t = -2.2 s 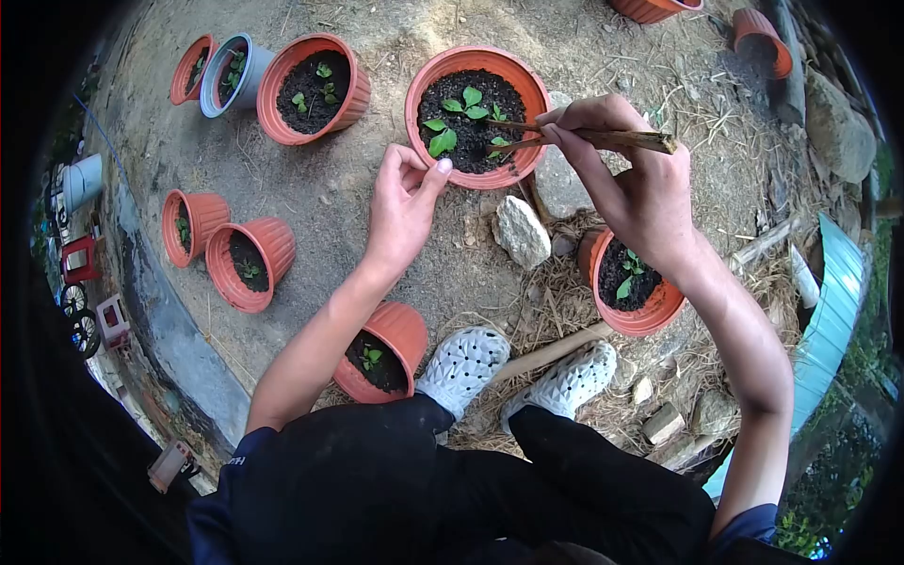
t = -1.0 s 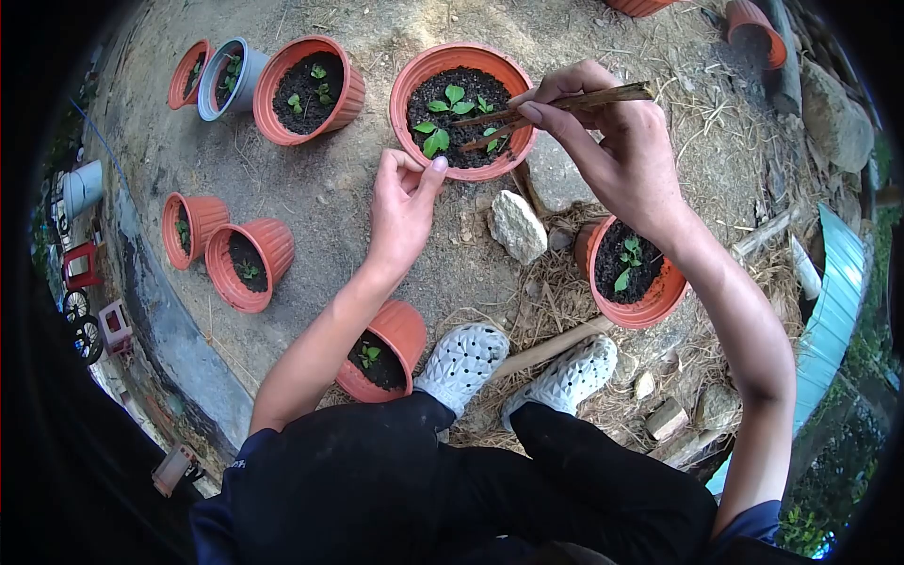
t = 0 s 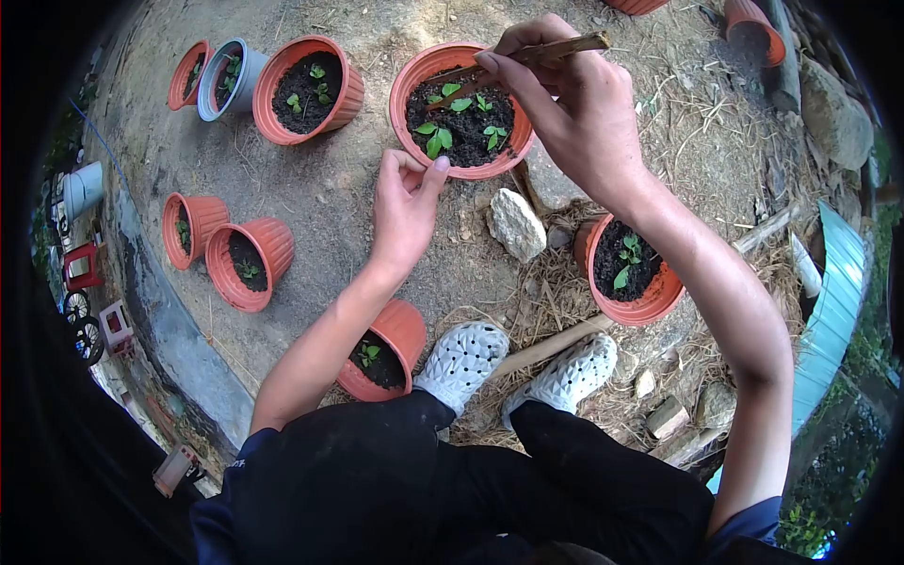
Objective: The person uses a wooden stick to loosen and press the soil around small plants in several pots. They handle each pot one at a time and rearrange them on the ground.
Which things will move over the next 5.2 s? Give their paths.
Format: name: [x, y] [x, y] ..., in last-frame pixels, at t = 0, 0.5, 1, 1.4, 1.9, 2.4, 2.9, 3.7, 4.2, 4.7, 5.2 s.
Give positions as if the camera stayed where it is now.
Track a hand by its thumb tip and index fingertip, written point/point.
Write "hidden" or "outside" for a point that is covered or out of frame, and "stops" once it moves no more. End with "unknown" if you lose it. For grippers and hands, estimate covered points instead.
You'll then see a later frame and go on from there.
wooden stick tongs: [523, 61] [509, 55] [522, 47] [562, 46] [561, 45] [554, 69] [515, 71] [563, 98] [616, 71] [773, 185] hidden
orange plastic pot with seedlings: [462, 112] [461, 111] [465, 113] [457, 112] [454, 112] [452, 111] [447, 112] [429, 130] stops
left hand: [443, 164]/[426, 170] [445, 166]/[427, 174] [448, 168]/[430, 176] [441, 163]/[427, 172] [437, 160]/[422, 174] [432, 159]/[421, 169] [423, 159]/[413, 170] [378, 160]/[368, 166] [352, 153]/[345, 151] [575, 226]/[581, 180] unknown
right hand: [492, 67]/[503, 56] [492, 48]/[502, 44] [523, 27]/[533, 30] [551, 32]/[566, 32] [545, 32]/[560, 31] [535, 75]/[527, 59] [492, 76]/[491, 60] [527, 101]/[534, 81] [645, 51]/[635, 44] [829, 212]/[812, 200] unknown

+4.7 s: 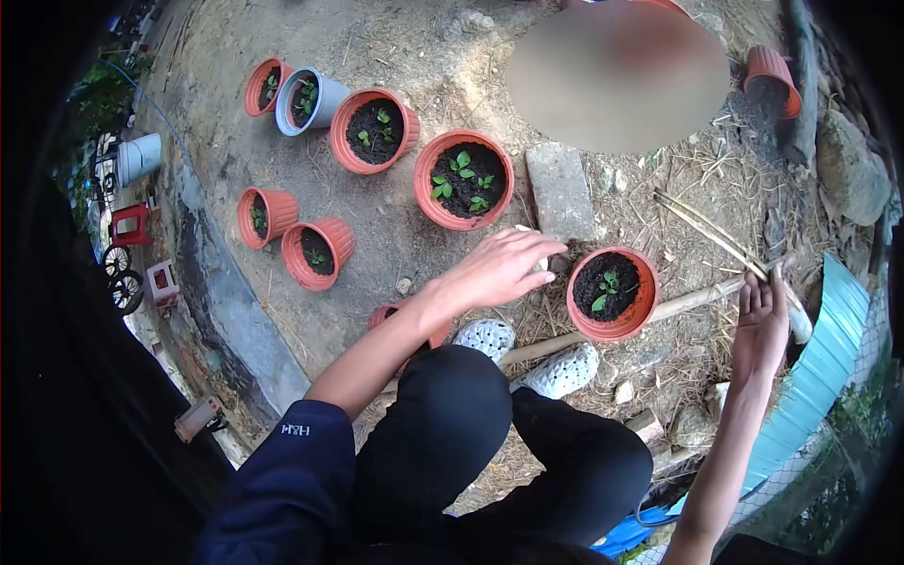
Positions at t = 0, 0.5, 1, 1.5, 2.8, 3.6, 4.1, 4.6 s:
wooden stick tongs: [729, 247] hidden hidden hidden [710, 8] [713, 11] [715, 5] [714, 3]
left hand: [549, 269]/[559, 237] outside [762, 552]/[740, 467] [760, 141]/[747, 129] [630, 35]/[622, 35] [637, 41]/[627, 38] stops

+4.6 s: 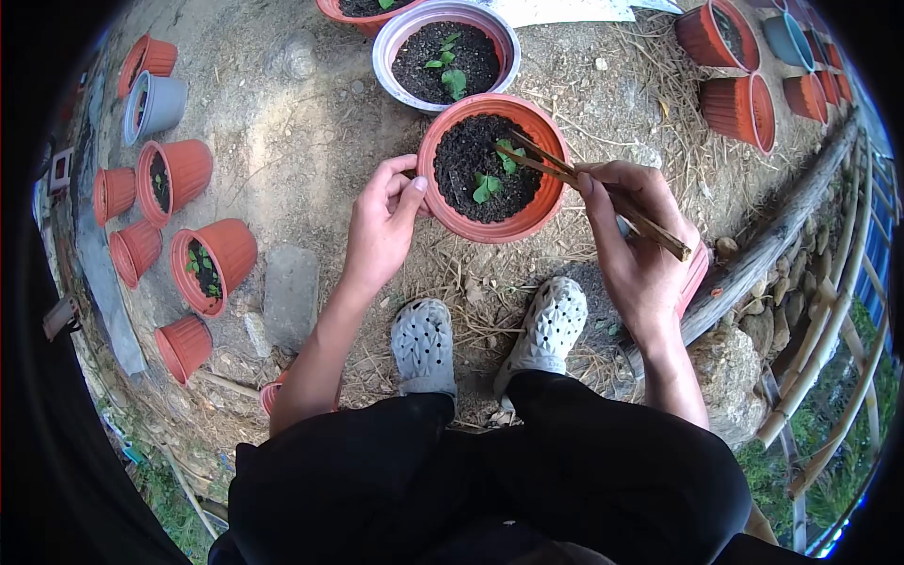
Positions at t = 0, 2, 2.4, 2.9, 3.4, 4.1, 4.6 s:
wooden stick tongs: [593, 192] [617, 231] [602, 225] [621, 234] [584, 234] [552, 50] [572, 36]
left hand: [421, 179]/[425, 162] [422, 179]/[424, 163] [422, 178]/[424, 162] [421, 180]/[423, 161] [434, 194]/[428, 162] [393, 144]/[395, 135] [389, 120]/[385, 107]
right hand: [591, 186]/[597, 175] [606, 221]/[607, 210] [593, 226]/[592, 210] [609, 224]/[608, 212] [577, 233]/[577, 213] [544, 47]/[545, 33] [567, 27]/[565, 20]

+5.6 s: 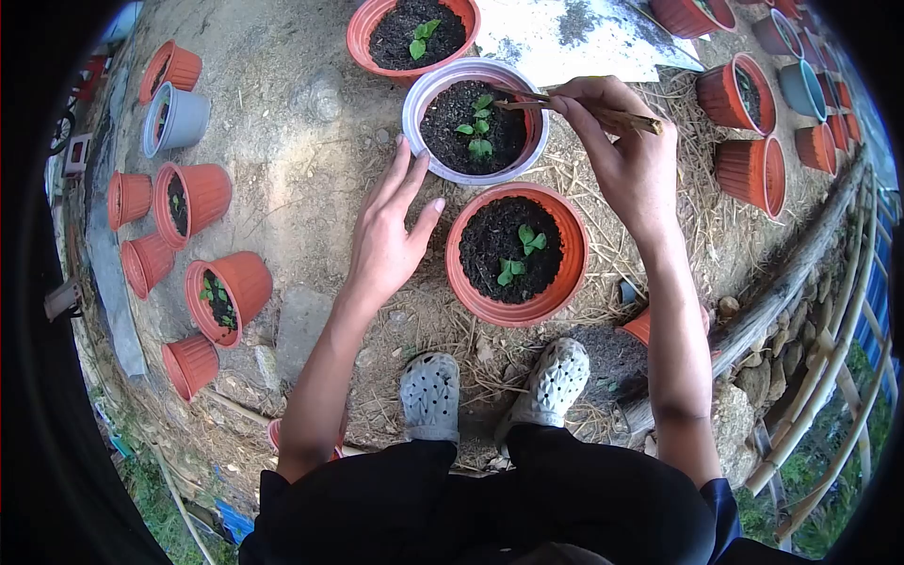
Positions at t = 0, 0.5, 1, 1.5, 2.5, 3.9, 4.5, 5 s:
wooden stick tongs: [579, 109] [571, 96] [596, 113] [559, 115] [555, 137] outside outside outside
left hand: [438, 203]/[425, 152] [440, 205]/[424, 154] [439, 206]/[424, 154] [437, 206]/[423, 156] [437, 207]/[423, 155] [363, 51]/[363, 47] [371, 47]/[365, 40] [370, 47]/[363, 39]
right hand: [567, 104]/[568, 92] [577, 89]/[574, 84] [602, 95]/[603, 89] [545, 106]/[547, 90] [544, 127]/[542, 117] outside outside outside

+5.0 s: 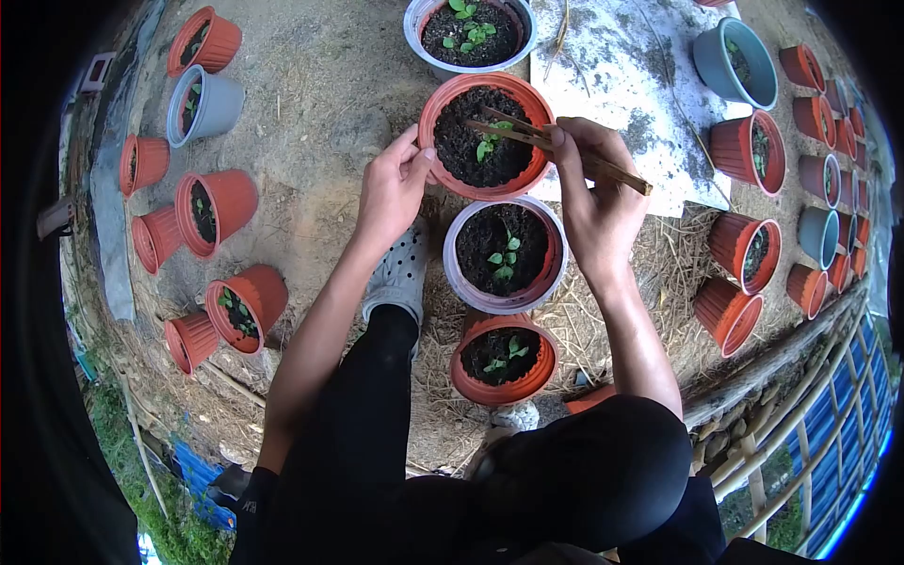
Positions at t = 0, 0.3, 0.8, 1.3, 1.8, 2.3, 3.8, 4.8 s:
wooden stick tongs: [562, 150] [568, 152] [564, 174] [572, 176] [593, 171] [596, 170] [562, 16] [570, 9]
left hand: [432, 150]/[425, 125] [430, 151]/[424, 127] [429, 152]/[424, 130] [428, 153]/[425, 130] [426, 151]/[423, 128] [425, 152]/[422, 131] [423, 56]/[412, 49] [422, 55]/[411, 50]
right hand: [558, 143]/[559, 125] [567, 146]/[567, 132] [568, 173]/[567, 157] [570, 172]/[568, 157] [602, 165]/[600, 149] [593, 168]/[590, 150] [555, 1]/outside outside

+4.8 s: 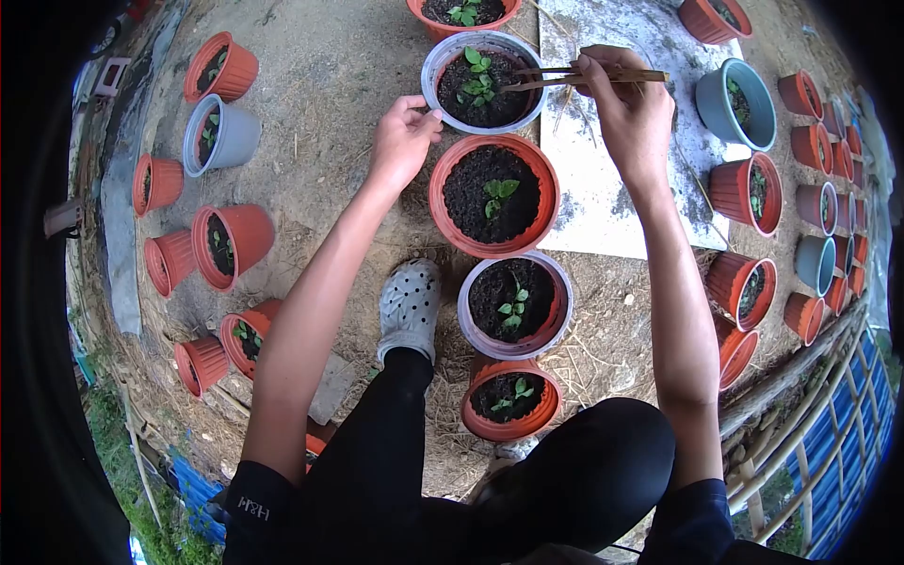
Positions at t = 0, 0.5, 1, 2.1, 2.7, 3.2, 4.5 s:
wooden stick tongs: [585, 76] [585, 67] [583, 58] [563, 36] [542, 53] [541, 47] [560, 76]
left hand: [440, 110]/[429, 102] [442, 110]/[431, 101] [441, 111]/[429, 103] [441, 111]/[431, 103] [439, 111]/[429, 103] [441, 111]/[430, 103] [416, 119]/[413, 114]
right hand: [588, 61]/[586, 53] [595, 54]/[594, 49] [582, 47]/[585, 46] [565, 20]/[568, 22] [538, 40]/[541, 39] [540, 33]/[543, 32] [559, 62]/[563, 60]

